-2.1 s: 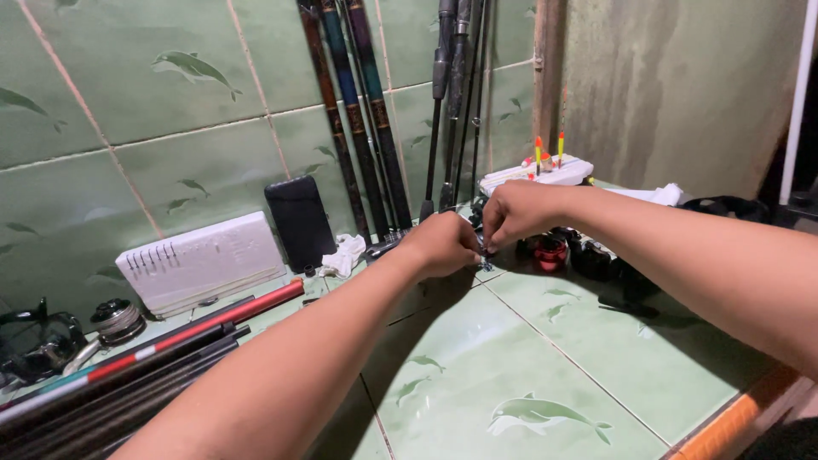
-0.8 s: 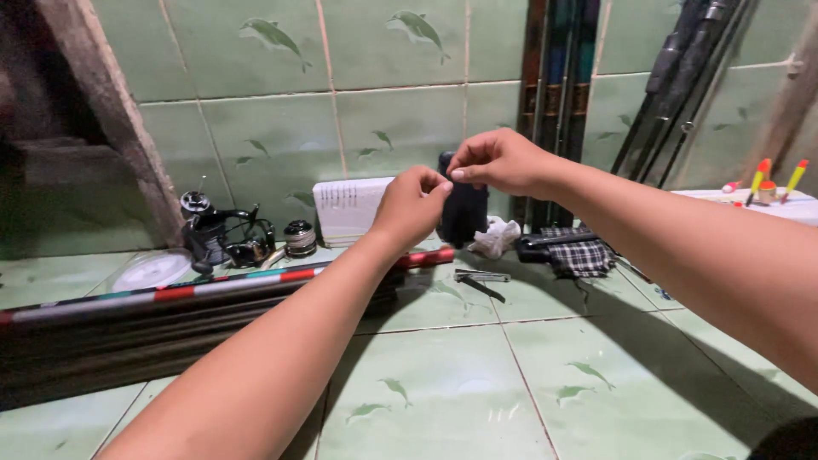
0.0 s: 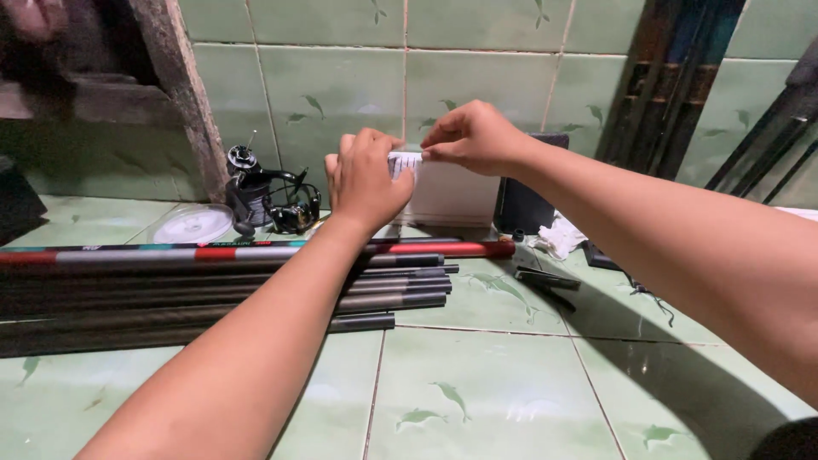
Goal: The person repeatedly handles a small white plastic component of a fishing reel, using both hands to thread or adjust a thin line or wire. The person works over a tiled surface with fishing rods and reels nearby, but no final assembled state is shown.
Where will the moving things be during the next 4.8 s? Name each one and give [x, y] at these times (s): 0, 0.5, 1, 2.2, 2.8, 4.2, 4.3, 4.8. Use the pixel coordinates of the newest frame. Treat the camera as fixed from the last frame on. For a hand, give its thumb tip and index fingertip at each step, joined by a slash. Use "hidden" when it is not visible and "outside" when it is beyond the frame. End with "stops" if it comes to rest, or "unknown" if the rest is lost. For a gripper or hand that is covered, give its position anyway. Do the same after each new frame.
small fishing hook: [421, 156] [415, 157] [416, 155] [414, 156] [417, 157] hidden hidden [435, 169]
left hand: [410, 173]/[399, 150] [410, 177]/[394, 161] [410, 170]/[394, 160] [411, 173]/[394, 159] [411, 174]/[394, 159] [583, 170]/[580, 167] [642, 192]/[635, 189] [793, 316]/[792, 313]
right hand: [432, 157]/[425, 151] [425, 159]/[422, 153] [423, 156]/[422, 155] [427, 161]/[419, 156] [428, 167]/[426, 160] [655, 177]/[644, 168] [712, 202]/[700, 195] outside

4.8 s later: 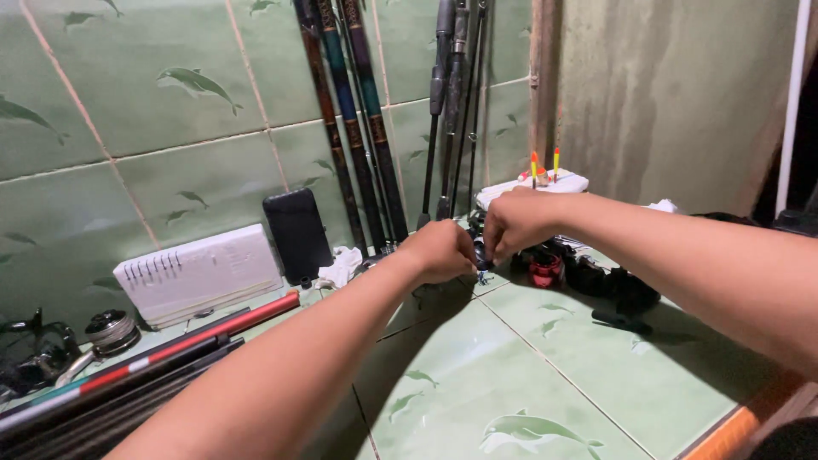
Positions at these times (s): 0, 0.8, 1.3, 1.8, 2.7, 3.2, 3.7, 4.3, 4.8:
small fishing hook: hidden [486, 269] [451, 243] [338, 243] [152, 259] [131, 266] stops
left hand: [471, 270]/[473, 268] [478, 276]/[480, 271] [442, 248]/[441, 245] [327, 255]/[331, 259] [149, 272]/[158, 264] [133, 294]/[111, 279] [131, 291]/[109, 279] stops
right hand: [499, 267]/[492, 259] [496, 272]/[498, 266] [459, 247]/[467, 245] [342, 245]/[345, 242] [158, 255]/[156, 252] [145, 263]/[144, 261] [140, 265]/[140, 267] stops

